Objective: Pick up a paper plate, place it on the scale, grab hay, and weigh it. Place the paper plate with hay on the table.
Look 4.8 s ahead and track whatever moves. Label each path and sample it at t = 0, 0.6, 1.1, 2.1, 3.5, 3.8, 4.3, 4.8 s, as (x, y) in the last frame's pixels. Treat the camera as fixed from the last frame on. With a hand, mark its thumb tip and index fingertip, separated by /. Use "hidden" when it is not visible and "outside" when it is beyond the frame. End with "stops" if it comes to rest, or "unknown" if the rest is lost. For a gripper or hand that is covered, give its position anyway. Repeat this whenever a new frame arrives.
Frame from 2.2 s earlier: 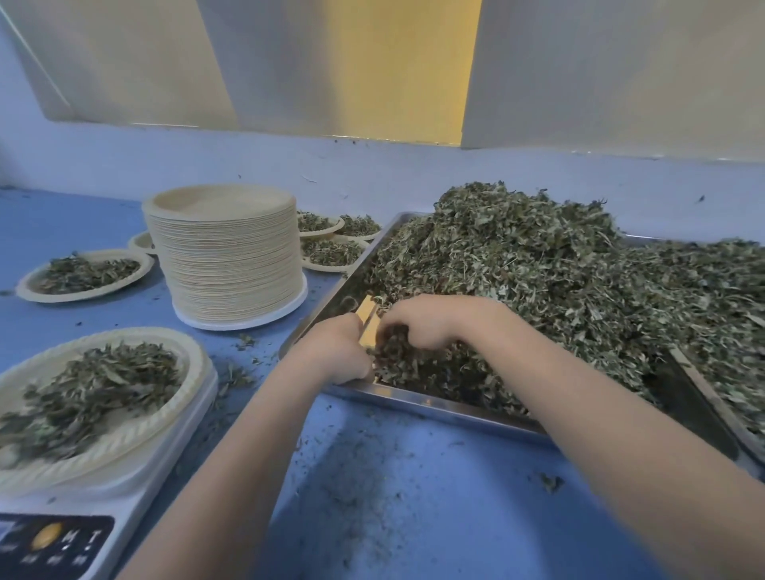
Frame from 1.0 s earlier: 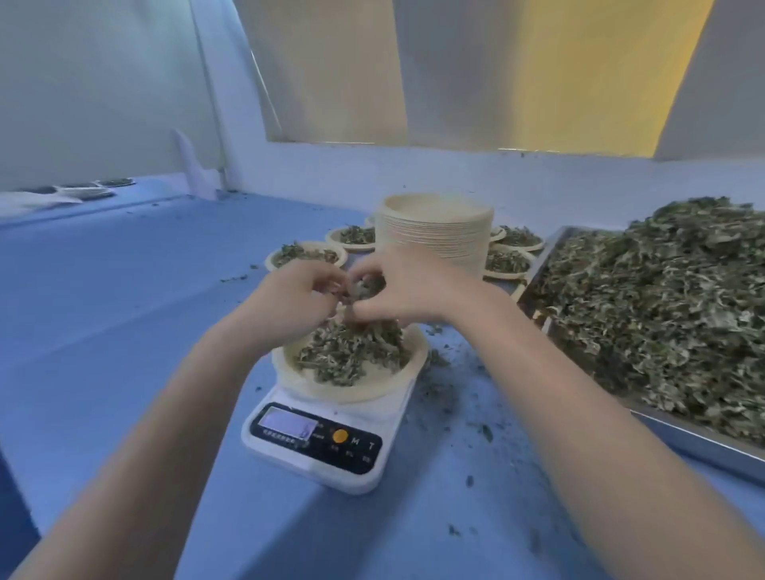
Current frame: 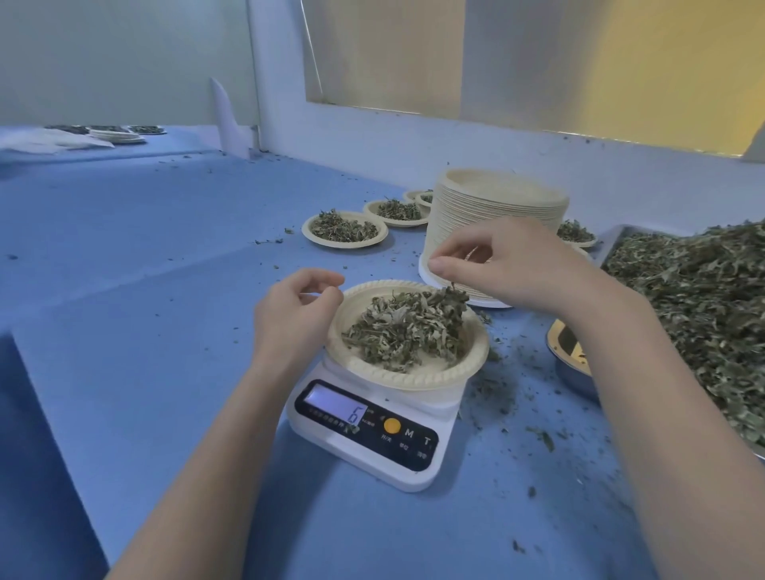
paper plate with hay: (406, 334) (406, 334) (407, 333) (338, 164) (452, 187) (416, 204) (404, 239) (407, 209)
left hand: (332, 289)/(346, 280) (337, 293)/(349, 282) (345, 296)/(347, 304) (287, 165)/(291, 177) (423, 187)/(420, 191) (382, 214)/(383, 210) (360, 228)/(368, 224) (368, 209)/(369, 208)
right hand: (428, 260)/(425, 266) (435, 280)/(433, 283) (426, 322)/(431, 310) (354, 173)/(350, 163) (481, 193)/(482, 195) (462, 205)/(455, 207) (478, 234)/(477, 245) (477, 215)/(468, 224)

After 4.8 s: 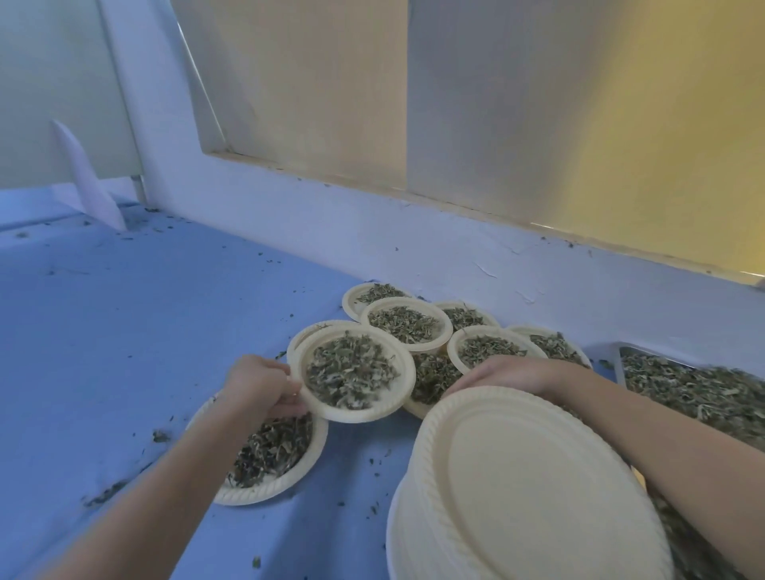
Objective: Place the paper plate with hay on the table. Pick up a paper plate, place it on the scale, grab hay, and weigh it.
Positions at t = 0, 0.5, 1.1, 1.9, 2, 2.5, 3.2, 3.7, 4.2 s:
paper plate with hay: (353, 372) (361, 386) (351, 438) stops
paper plate: (544, 490) (544, 490) (544, 490) (518, 474) (516, 461) outside outside outside outside
left hand: (292, 391)/(295, 379) (295, 387)/(290, 385) (405, 349)/(420, 342) outside outside unknown
right hand: (458, 395)/(444, 402) (450, 391)/(435, 391) (491, 339)/(466, 330) outside (590, 565)/(556, 542) unknown

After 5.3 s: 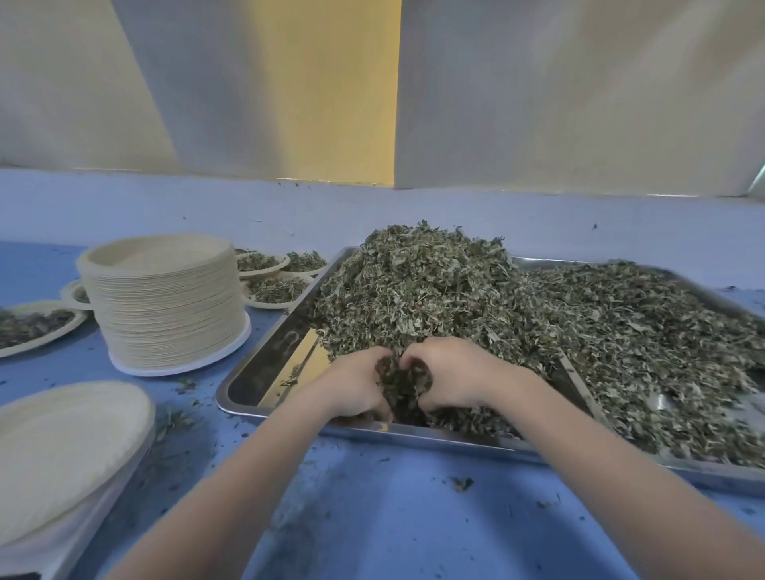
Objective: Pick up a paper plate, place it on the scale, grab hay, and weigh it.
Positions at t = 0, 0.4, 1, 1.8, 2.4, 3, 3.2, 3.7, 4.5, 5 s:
large handful of hay: (403, 380) (418, 382) (372, 366) (166, 306) (8, 447) (9, 461) stops
small handful of hay: hidden hidden hidden hidden hidden hidden hidden hidden (348, 383) (329, 372)
left hand: (388, 419)/(395, 352) (413, 419)/(416, 359) (367, 410)/(369, 340) (166, 371)/(175, 337) outside/(25, 365) outside outside outside (316, 389)/(326, 368) (304, 398)/(313, 378)
right hand: (416, 401)/(398, 360) (426, 416)/(416, 363) (363, 401)/(356, 349) (156, 345)/(142, 298) (8, 447)/outside (16, 397)/outside (15, 406)/outside (72, 391)/(52, 386) (358, 409)/(363, 384) (319, 399)/(312, 382)

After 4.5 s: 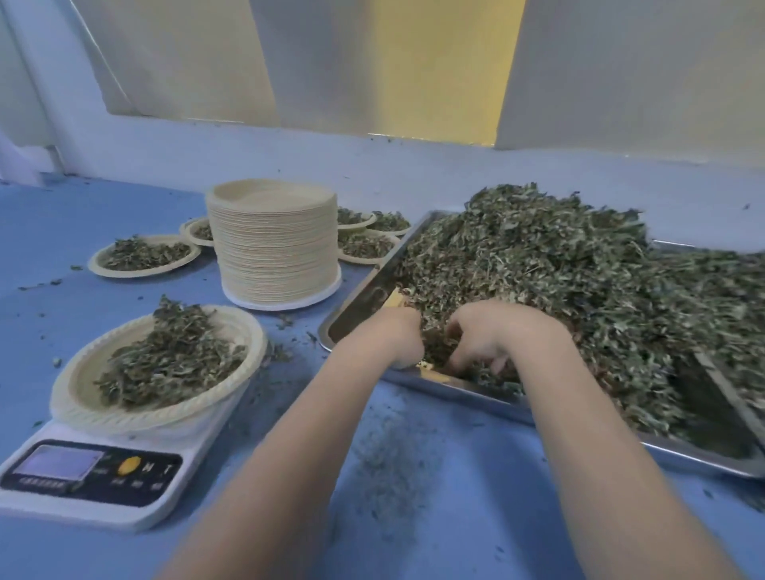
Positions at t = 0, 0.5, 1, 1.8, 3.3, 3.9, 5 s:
small handful of hay: (438, 344) (419, 331) (296, 259) (158, 332) hidden hidden hidden
clump of hay: hidden hidden hidden hidden (173, 279) (172, 286) (145, 269)
left hand: (407, 344)/(415, 326) (394, 351)/(402, 334) (275, 285)/(293, 263) (61, 302)/(85, 291) (73, 328)/(95, 317) (80, 328)/(101, 321) (125, 257)/(107, 254)
right hand: (448, 370)/(452, 347) (408, 355)/(401, 338) (283, 272)/(265, 249) (156, 292)/(163, 281) (169, 254)/(160, 252) (165, 262)/(161, 260) (160, 250)/(156, 253)

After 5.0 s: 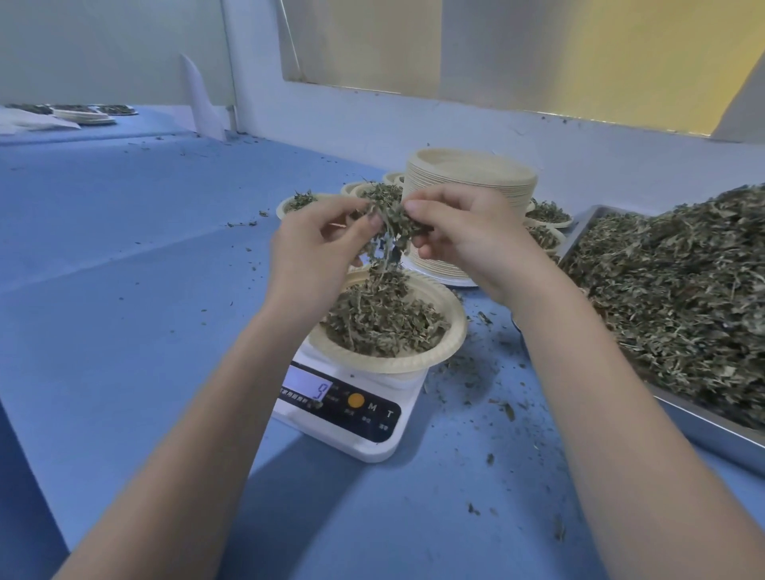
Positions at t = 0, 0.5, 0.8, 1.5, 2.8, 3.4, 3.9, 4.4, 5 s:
clump of hay: (392, 224) (406, 246) (423, 239) (457, 230) (427, 242) (436, 243) (458, 252) (415, 216) (410, 226)
left hand: (380, 210)/(377, 204) (396, 239)/(397, 189) (390, 228)/(390, 212) (391, 267)/(394, 269) (421, 210)/(436, 207) (431, 228)/(455, 210) (451, 233)/(474, 212) (412, 246)/(394, 197) (408, 242)/(411, 228)
right hand: (404, 208)/(399, 209) (383, 214)/(368, 220) (405, 219)/(397, 219) (439, 207)/(444, 210) (424, 197)/(412, 232) (420, 214)/(416, 217) (452, 208)/(444, 236) (395, 186)/(403, 239) (394, 166)/(406, 230)

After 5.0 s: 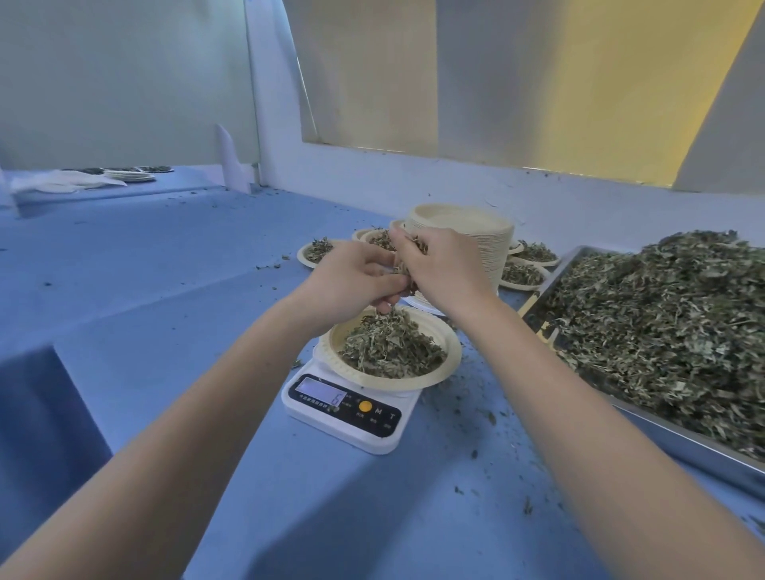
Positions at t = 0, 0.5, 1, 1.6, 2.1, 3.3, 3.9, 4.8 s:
paper plate: (391, 347) (391, 347) (391, 347) (391, 347) (391, 347) (393, 346) (293, 263) (271, 277)
clump of hay: (406, 269) (441, 278) (437, 294) (428, 294) (446, 280) hidden hidden hidden
left hand: (404, 281)/(407, 270) (388, 288)/(392, 279) (388, 292)/(415, 282) (405, 302)/(414, 298) (446, 295)/(436, 281) (339, 308)/(328, 306) (226, 268)/(236, 270) (223, 283)/(223, 281)
right hand: (394, 226)/(403, 272) (429, 237)/(458, 272) (423, 253)/(449, 294) (411, 255)/(429, 295) (428, 244)/(433, 280) (440, 330)/(462, 343) (357, 271)/(356, 277) (315, 287)/(305, 288)

